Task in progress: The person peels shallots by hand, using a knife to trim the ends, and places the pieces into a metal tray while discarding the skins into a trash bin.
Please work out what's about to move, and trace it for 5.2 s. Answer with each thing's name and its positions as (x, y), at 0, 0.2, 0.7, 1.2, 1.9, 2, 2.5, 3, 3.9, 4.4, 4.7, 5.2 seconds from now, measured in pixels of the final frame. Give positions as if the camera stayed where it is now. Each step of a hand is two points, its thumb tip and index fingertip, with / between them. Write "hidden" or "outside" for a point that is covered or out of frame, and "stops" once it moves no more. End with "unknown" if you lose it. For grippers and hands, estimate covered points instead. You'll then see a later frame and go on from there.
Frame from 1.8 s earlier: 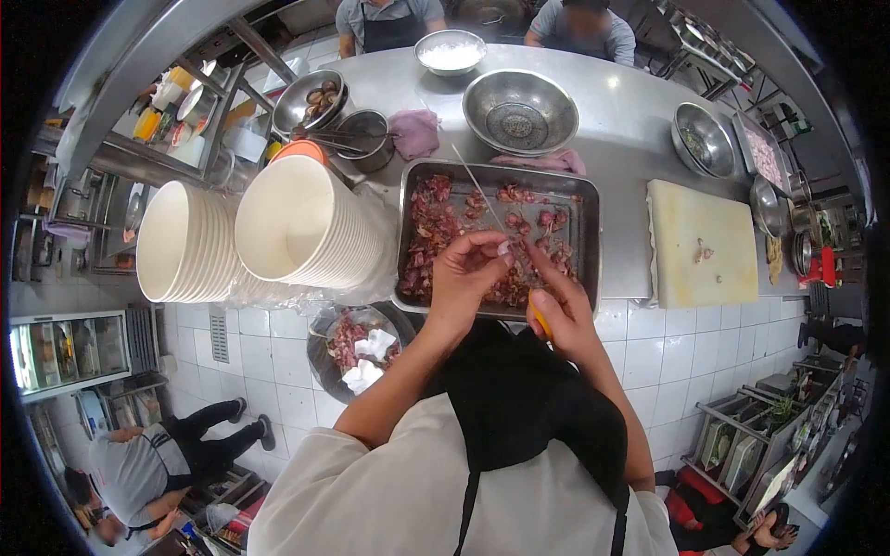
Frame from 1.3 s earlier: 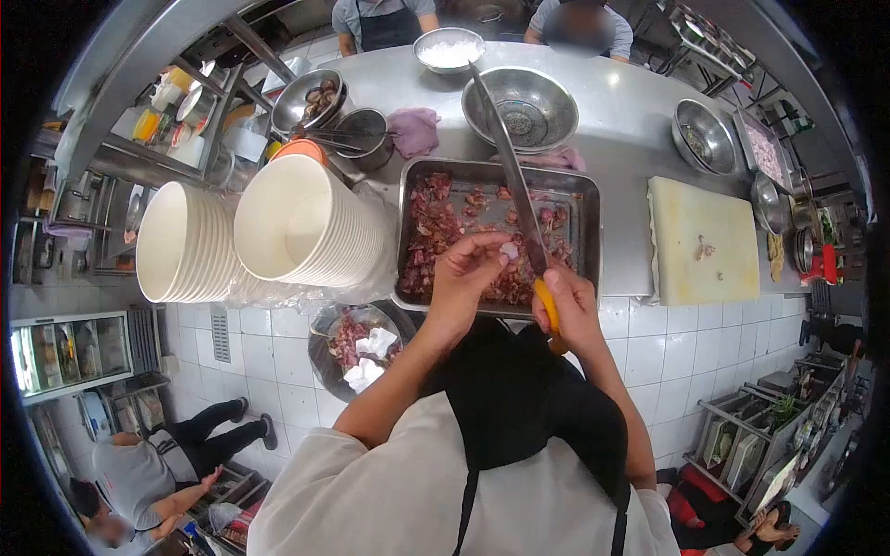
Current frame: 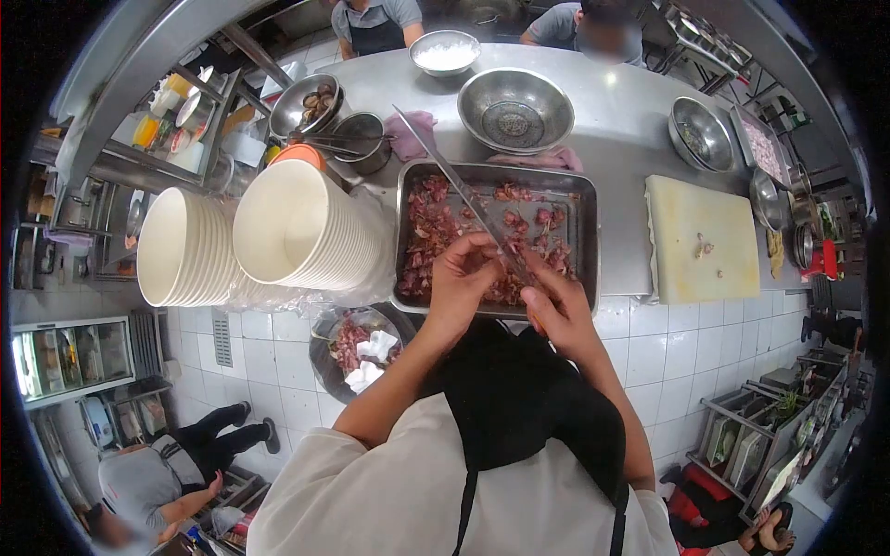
long knife with yellow handle: (483, 215) (493, 217) (514, 211) (532, 201) (513, 256) (522, 267) (542, 271) (614, 243) (603, 259) (559, 272) (546, 277) (555, 247)
small purple shallot: (499, 253) (506, 251) (505, 250) (497, 246) (635, 263) (676, 260) hidden hidden hidden hidden hidden hidden
left hand: (500, 261)/(501, 242) (502, 263)/(502, 245) (508, 256)/(508, 239) (488, 247)/(498, 232) (632, 270)/(635, 255) (675, 265)/(677, 256) (715, 275)/(716, 263) (535, 236)/(534, 226) (537, 234)/(538, 226) (542, 271)/(535, 257) (538, 275)/(530, 263) (521, 256)/(514, 245)
right hand: (526, 293)/(525, 259) (528, 288)/(522, 259) (546, 274)/(530, 296) (558, 260)/(545, 297) (539, 295)/(540, 264) (542, 299)/(541, 271) (570, 302)/(553, 284) (636, 257)/(633, 297) (622, 284)/(613, 307) (592, 305)/(570, 295) (581, 311)/(561, 289) (576, 286)/(559, 271)

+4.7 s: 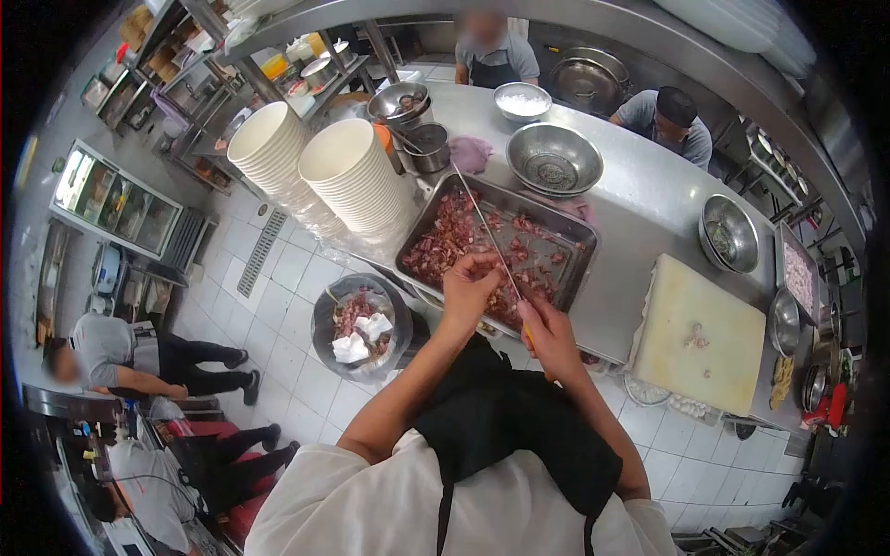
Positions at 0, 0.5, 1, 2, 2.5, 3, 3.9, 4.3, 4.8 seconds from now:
long knife with yellow handle: (505, 268) (524, 252) (541, 264) (566, 277) (513, 259) (504, 249) (515, 251) (500, 251) (499, 249)
left hand: (500, 268)/(499, 257) (505, 265)/(504, 256) (530, 265)/(525, 260) (527, 255)/(531, 248) (516, 269)/(519, 257) (507, 275)/(508, 264) (494, 273)/(494, 261) stops
right hand: (523, 307)/(518, 289) (529, 288)/(525, 278) (545, 288)/(534, 289) (569, 298)/(561, 290) (534, 308)/(544, 277) (523, 300)/(528, 272) (533, 283)/(524, 269) (521, 289)/(512, 278) (520, 283)/(509, 271)

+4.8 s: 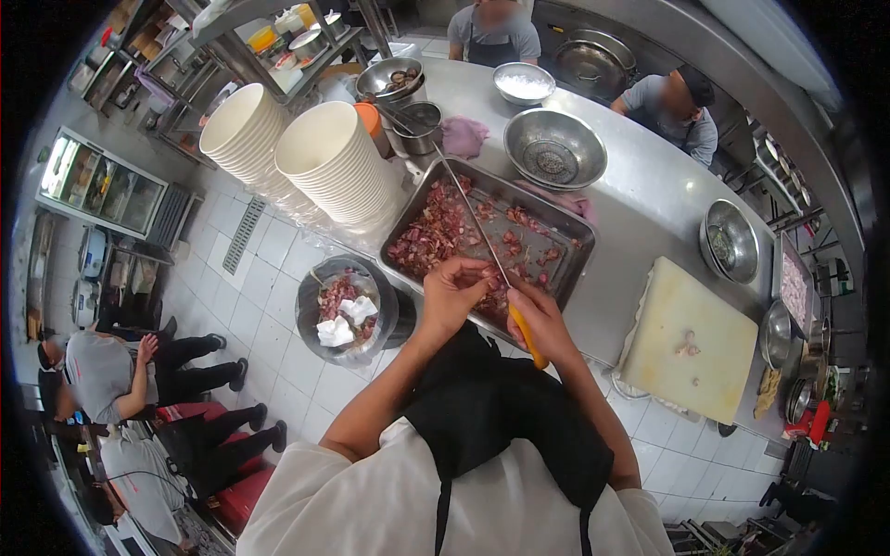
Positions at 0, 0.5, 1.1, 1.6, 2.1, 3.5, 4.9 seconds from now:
long knife with yellow handle: (492, 252) (488, 252) (496, 241) (492, 235) (510, 230) (467, 226) (483, 236)
small pale pink shallot: (491, 277) (487, 271) (487, 266) (484, 260) (481, 255) (479, 256) (489, 254)
left hand: (488, 280)/(487, 268) (485, 276)/(486, 262) (490, 275)/(489, 258) (484, 264)/(484, 249) (472, 260)/(479, 248) (484, 263)/(481, 247) (487, 254)/(489, 241)
right hand: (513, 292)/(501, 274) (507, 285)/(497, 268) (507, 278)/(493, 272) (509, 277)/(497, 291) (528, 267)/(517, 296) (502, 291)/(500, 253) (509, 295)/(512, 258)

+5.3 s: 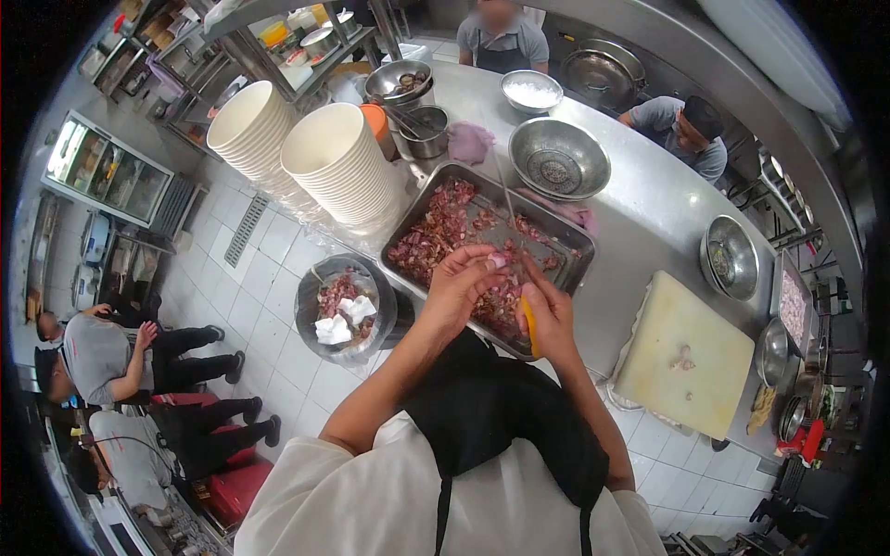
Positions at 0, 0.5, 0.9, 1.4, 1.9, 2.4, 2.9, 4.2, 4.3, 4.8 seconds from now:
long knife with yellow handle: (517, 243) (482, 249) (489, 239) (519, 235) (480, 251) (506, 246) (503, 239) (505, 241) (507, 238) (529, 238)
left hand: (489, 263)/(492, 249) (490, 268)/(492, 250) (490, 275)/(492, 254) (485, 268)/(488, 250) (490, 269)/(488, 251) (492, 270)/(490, 254) (494, 268)/(496, 248) (502, 277)/(501, 257) (500, 276)/(500, 257) (492, 265)/(498, 251)
right hand: (525, 287)/(522, 258) (509, 305)/(511, 271) (510, 299)/(508, 271) (530, 289)/(518, 267) (506, 311)/(513, 271) (519, 296)/(514, 268) (522, 299)/(515, 265) (524, 301)/(515, 272) (524, 300)/(514, 274) (542, 290)/(525, 297)

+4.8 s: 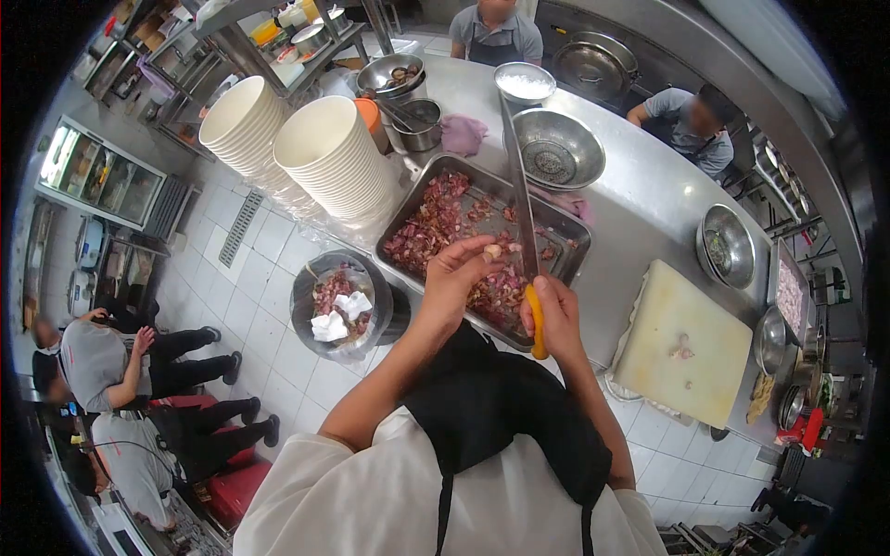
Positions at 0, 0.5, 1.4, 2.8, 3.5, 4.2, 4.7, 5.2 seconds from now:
long knife with yellow handle: (526, 227) (502, 238) (486, 232) (511, 268) (494, 289) (582, 264) (558, 262) (524, 257)
left hand: (489, 255)/(494, 240) (472, 252)/(475, 243) (484, 266)/(486, 248) (479, 256)/(486, 247) (668, 342)/(672, 333) (519, 260)/(521, 252) (502, 238)/(503, 232) (482, 242)/(483, 237)
right hand: (540, 279)/(522, 286) (525, 278)/(507, 278) (508, 288)/(507, 259) (521, 270)/(507, 284) (506, 341)/(510, 308) (595, 300)/(574, 321) (567, 300)/(550, 302) (536, 296)/(528, 281)

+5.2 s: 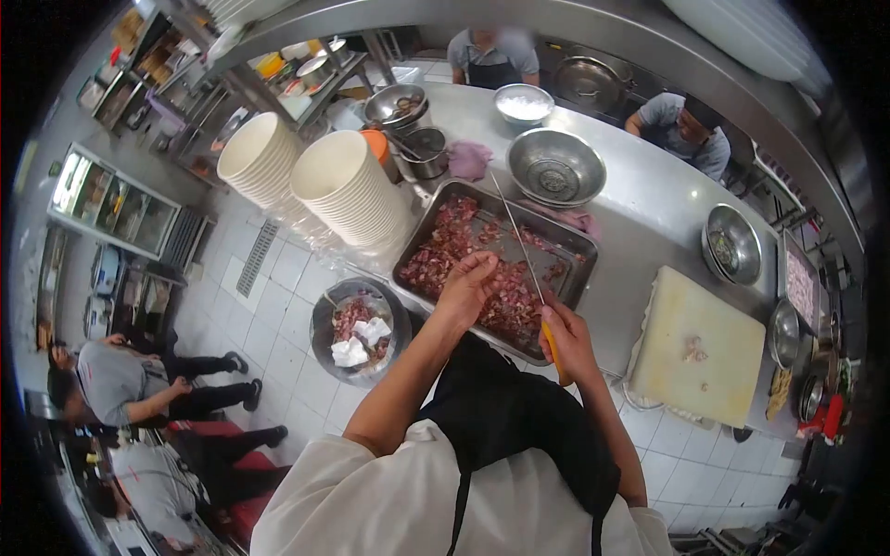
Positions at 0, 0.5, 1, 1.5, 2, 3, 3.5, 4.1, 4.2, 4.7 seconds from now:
long knife with yellow handle: (533, 274) (513, 277) (521, 292) (534, 288) (503, 269) (472, 250) (483, 253) (544, 263) (546, 263) (561, 262)
left hand: (492, 262)/(493, 257) (466, 273)/(465, 268) (465, 263)/(469, 274) (461, 261)/(467, 261) (462, 260)/(469, 257) (460, 276)/(466, 259) (433, 248)/(434, 242) (433, 260)/(431, 254) (433, 261)/(430, 256) (501, 265)/(505, 256)
right hand: (546, 310)/(538, 296) (531, 317)/(520, 306) (534, 333)/(530, 314) (545, 331)/(541, 314) (506, 301)/(506, 290) (483, 286)/(474, 298) (494, 285)/(489, 304) (550, 294)/(537, 314) (554, 293)/(540, 314) (567, 292)/(555, 310)

